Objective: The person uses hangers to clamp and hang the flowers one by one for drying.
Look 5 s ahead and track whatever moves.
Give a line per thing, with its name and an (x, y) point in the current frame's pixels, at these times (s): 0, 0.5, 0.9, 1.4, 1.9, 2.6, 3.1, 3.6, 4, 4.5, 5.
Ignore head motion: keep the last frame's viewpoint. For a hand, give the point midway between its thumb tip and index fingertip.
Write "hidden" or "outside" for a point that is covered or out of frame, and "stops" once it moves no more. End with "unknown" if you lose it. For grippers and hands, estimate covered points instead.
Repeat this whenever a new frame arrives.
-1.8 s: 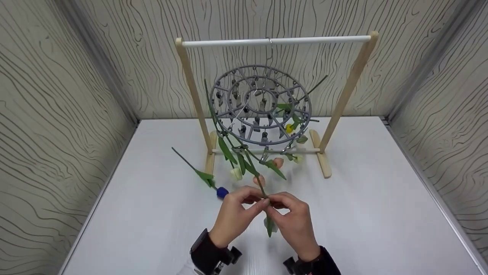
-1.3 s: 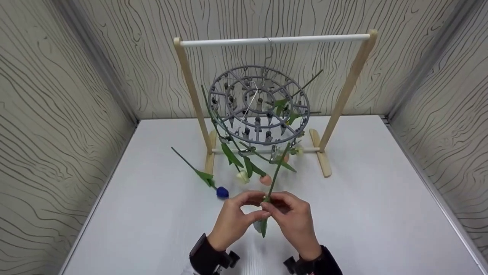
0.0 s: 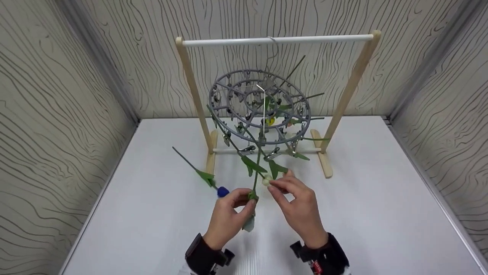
light blue tulip: (255, 187) (236, 178) (231, 176) (234, 170) (247, 167) (253, 161) (256, 159) (257, 159) stops
left hand: (262, 203) (247, 195) (241, 191) (245, 186) (254, 184) (260, 178) (262, 175) (263, 174) stops
right hand: (274, 192) (259, 163) (260, 149) (283, 147) (299, 145) (288, 162) (281, 150) (278, 161) stops

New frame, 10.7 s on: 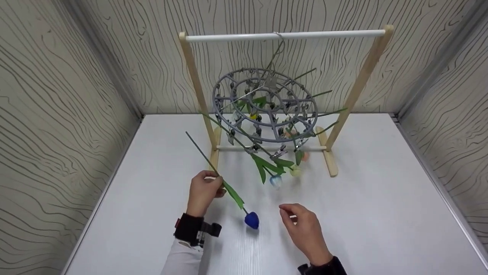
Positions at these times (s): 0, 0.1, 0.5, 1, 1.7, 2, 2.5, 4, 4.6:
light blue tulip: (249, 152) (249, 152) (249, 152) (249, 152) (249, 152) (249, 152) (243, 147) (292, 154) (316, 145)
dark blue tulip: (225, 183) (229, 186) (244, 193) (263, 199) (266, 200) (253, 195) (237, 187) (230, 183) (241, 180)
left hand: (227, 184) (231, 188) (249, 198) (271, 204) (276, 209) (263, 202) (248, 195) (240, 190) (252, 187)
right hand: (286, 216) (284, 215) (270, 213) (271, 218) (268, 220) (278, 201) (262, 152) (317, 142) (279, 170)

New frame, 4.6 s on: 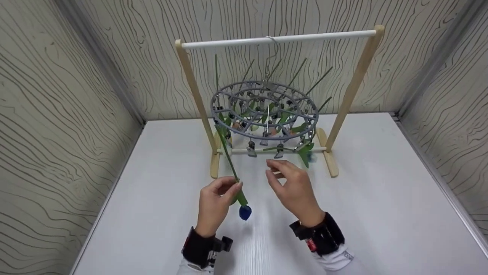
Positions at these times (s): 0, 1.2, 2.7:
dark blue tulip: (238, 182) (242, 171) (255, 163)
left hand: (248, 189) (252, 179) (264, 170)
right hand: (274, 172) (267, 156) (277, 155)

